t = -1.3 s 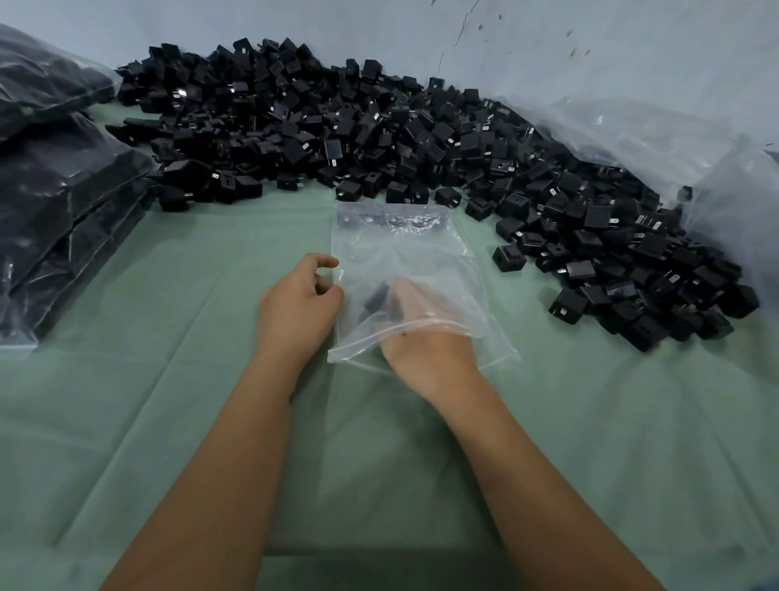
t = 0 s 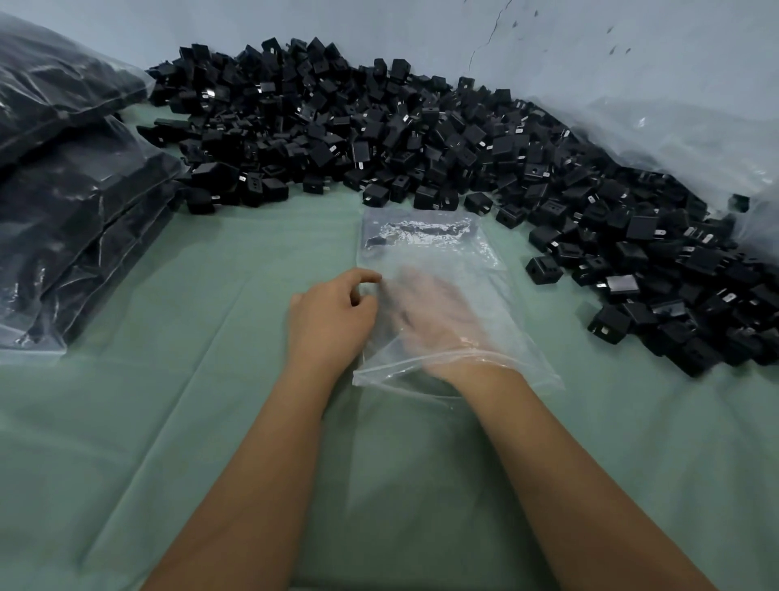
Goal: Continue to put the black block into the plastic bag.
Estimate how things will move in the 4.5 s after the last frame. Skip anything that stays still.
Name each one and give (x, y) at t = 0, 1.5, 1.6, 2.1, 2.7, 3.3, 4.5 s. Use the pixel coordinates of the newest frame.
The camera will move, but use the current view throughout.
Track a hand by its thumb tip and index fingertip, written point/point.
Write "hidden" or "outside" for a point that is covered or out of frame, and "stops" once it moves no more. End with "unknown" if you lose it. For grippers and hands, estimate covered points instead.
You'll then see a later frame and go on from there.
clear zip plastic bag: (438, 299) (441, 314) (440, 312) (437, 292) (445, 304) (441, 302) (436, 309)
black charger block: (381, 262) (379, 237) stops
black charger block: (610, 323) (566, 291) (548, 271) (419, 362) (433, 361) (419, 330) (399, 243)
left hand: (363, 296)/(385, 277) (443, 406)/(466, 346) (450, 378)/(462, 352) (421, 318)/(413, 325) (316, 254)/(352, 265) (351, 291)/(355, 270) (357, 299)/(374, 281)
right hand: (390, 306)/(382, 283) (543, 296)/(555, 282) (527, 278)/(536, 268) (401, 361)/(427, 358) (415, 356)/(438, 390) (411, 359)/(390, 347) (395, 278)/(389, 249)

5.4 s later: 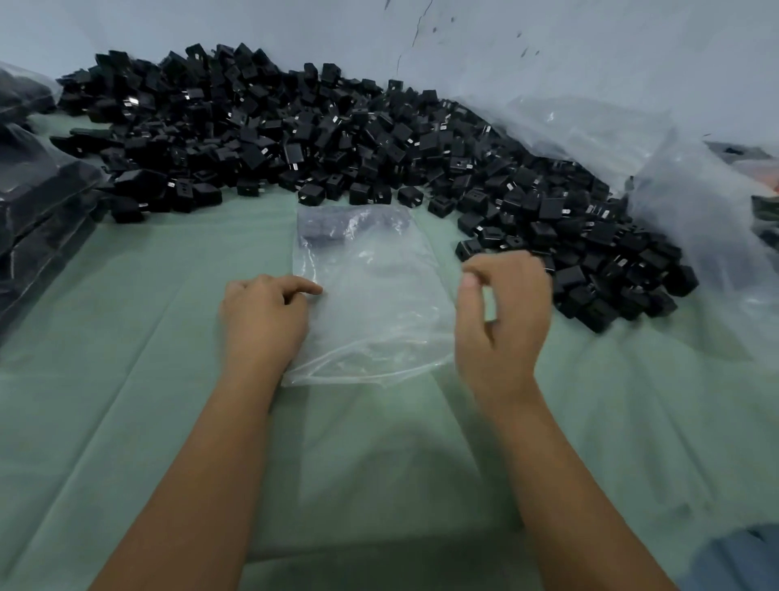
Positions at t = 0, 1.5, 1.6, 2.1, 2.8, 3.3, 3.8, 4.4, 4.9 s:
clear zip plastic bag: (369, 292) (382, 272) (385, 273) (380, 273) (377, 282) (377, 286) (384, 287) stops
black charger block: hidden (344, 306) (327, 328) (361, 318) (379, 319) (362, 289) (373, 281) (376, 270) (358, 234)
left hand: (292, 294)/(321, 285) (361, 331)/(364, 345) (338, 331)/(352, 342) (351, 293)/(356, 286) (282, 253)/(292, 241) (301, 270)/(319, 260) (306, 268)/(311, 256) stops
right hand: (471, 274)/(462, 271) (355, 319)/(349, 269) (331, 340)/(333, 295) (348, 330)/(369, 311) (350, 334)/(350, 324) (356, 310)/(348, 284) (370, 286)/(362, 265) (359, 290)/(354, 279) (346, 260)/(347, 232)

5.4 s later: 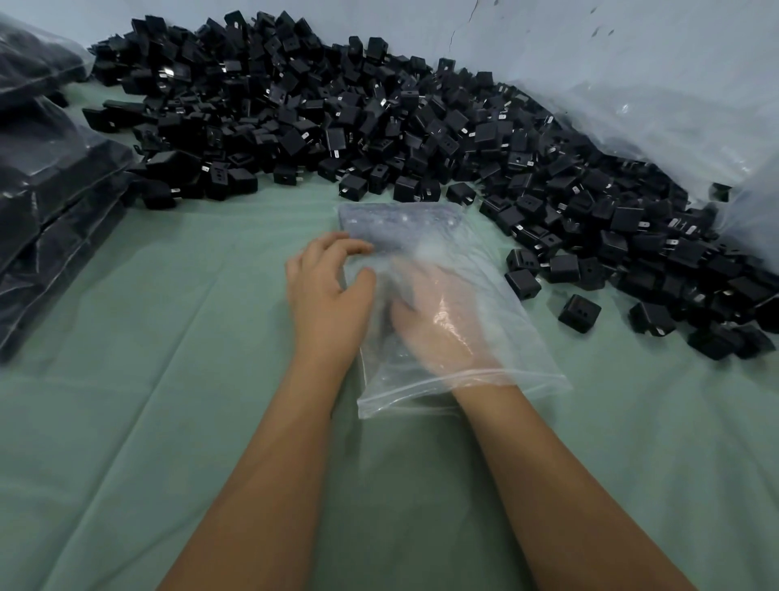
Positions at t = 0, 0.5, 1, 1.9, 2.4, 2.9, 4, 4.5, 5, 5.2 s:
clear zip plastic bag: (432, 307) (424, 298) (441, 312) (445, 290) (443, 302) (438, 303) (434, 305) stops
black charger block: (579, 313) (579, 313) (562, 310) (424, 359) (450, 331) (445, 308) (433, 235) stops
left hand: (364, 269)/(373, 246) (399, 300)/(407, 281) (389, 291)/(406, 285) (439, 307)/(438, 308) (384, 261)/(414, 310) (329, 254)/(363, 284) (341, 260)/(366, 291) (415, 294)/(429, 276) (403, 317)/(425, 298) (397, 317)/(428, 307)
right hand: (394, 289)/(395, 272) (480, 341)/(492, 374) (565, 321)/(578, 288) (420, 359)/(415, 347) (438, 342)/(428, 307) (441, 350)/(431, 316) (422, 287)/(424, 248) (425, 314)/(415, 303) (574, 275)/(563, 238) (508, 291)/(512, 263)

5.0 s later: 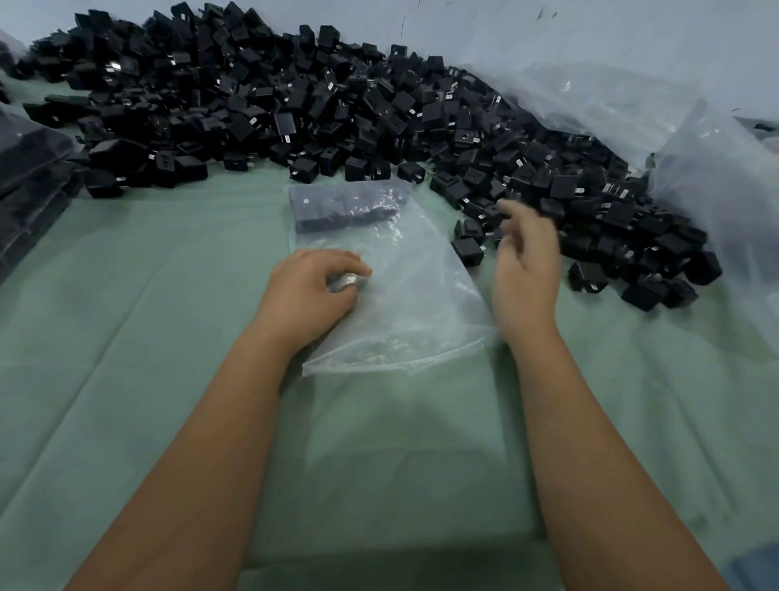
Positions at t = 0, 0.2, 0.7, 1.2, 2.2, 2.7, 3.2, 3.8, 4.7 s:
clear zip plastic bag: (380, 280) (375, 275) (368, 276) (379, 251) (382, 275) (383, 275) (385, 275) (378, 261) (375, 278)
black charger block: (467, 251) (463, 253) (447, 246) (368, 304) (408, 265) (405, 235) (402, 209) (400, 202) (400, 202)
black charger block: (470, 230) (470, 230) (470, 230) (470, 230) (470, 230) (470, 230) (470, 230) (470, 230) (469, 248)
left hand: (351, 288)/(372, 269) (344, 288)/(372, 275) (392, 339)/(405, 274) (376, 279)/(376, 277) (300, 253)/(306, 245) (299, 268)/(306, 240) (299, 266)/(307, 242) (344, 279)/(350, 251) (325, 258)/(338, 245)
right hand: (508, 236)/(495, 202) (452, 258)/(457, 233) (428, 252)/(460, 220) (367, 323)/(369, 284) (389, 299)/(388, 278) unknown

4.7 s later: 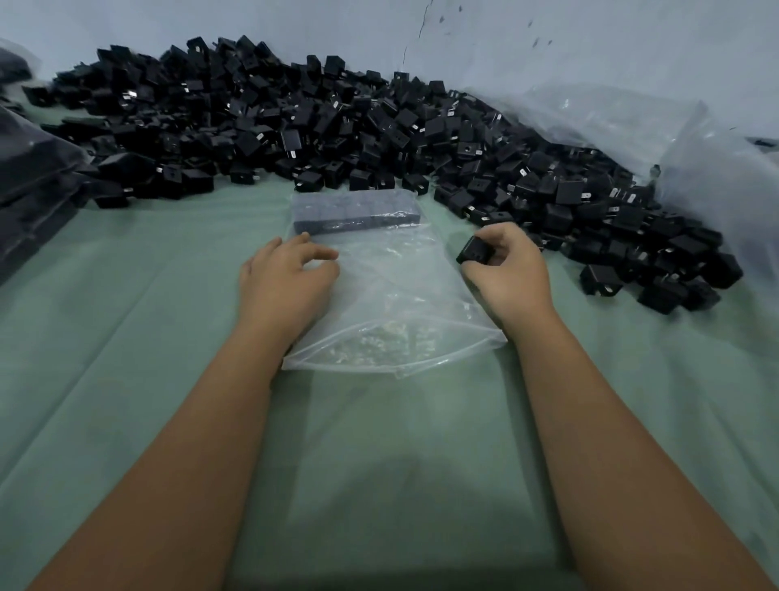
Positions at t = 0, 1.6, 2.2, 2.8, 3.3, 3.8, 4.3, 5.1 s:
clear zip plastic bag: (380, 283) (369, 253) (370, 276) (374, 275) (378, 275) (363, 274) (377, 281) (372, 255)
black charger block: (476, 251) (355, 281) (362, 294) (320, 273) (312, 254) (305, 235) stops
black charger block: (600, 279) (600, 279) (600, 279) (600, 279) (600, 279) (600, 279) (560, 261) (333, 306)
left hand: (328, 262)/(341, 250) (351, 264)/(355, 263) (260, 186)/(303, 208) (275, 258)/(286, 242) (295, 244)/(291, 237) (332, 272)/(342, 249) (324, 261)/(340, 251) (356, 304)/(370, 292)
right hand: (466, 266)/(470, 235) (364, 322)/(345, 292) (356, 311)/(358, 321) (314, 308)/(306, 304) (317, 278)/(318, 258) (390, 305)/(390, 321) (547, 273)/(554, 249) (342, 318)/(338, 299)

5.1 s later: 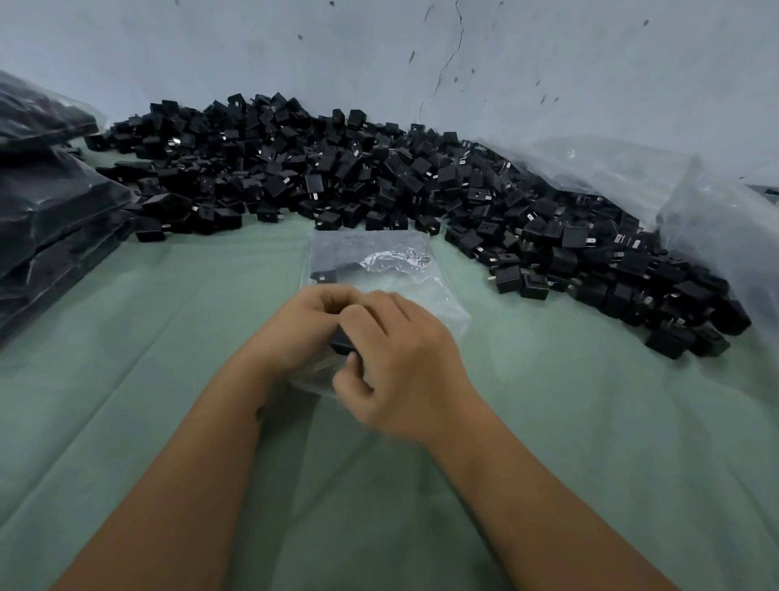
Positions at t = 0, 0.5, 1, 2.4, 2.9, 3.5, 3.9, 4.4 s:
clear zip plastic bag: (383, 292) (391, 310) (381, 312) (379, 315) (388, 320) (390, 322) (389, 318) (385, 293)
black charger block: (344, 340) (383, 340) (368, 316) (348, 273) stops
black charger block: (668, 341) (668, 341) (668, 341) (668, 341) (599, 319) (526, 295) (513, 260) (376, 329)
left hand: (367, 338)/(380, 327) (370, 285)/(381, 299) (282, 250)/(283, 233) (355, 314)/(369, 302) (353, 312)/(367, 300) (372, 300)/(381, 296) (401, 370)/(419, 337) (355, 328)/(373, 326)
right hand: (353, 351)/(350, 333) (361, 326)/(372, 331) (352, 351)/(366, 369) (367, 349)/(394, 376) (597, 313)/(642, 309) (523, 299)/(553, 255) (500, 271)/(519, 234) (370, 347)/(346, 320)

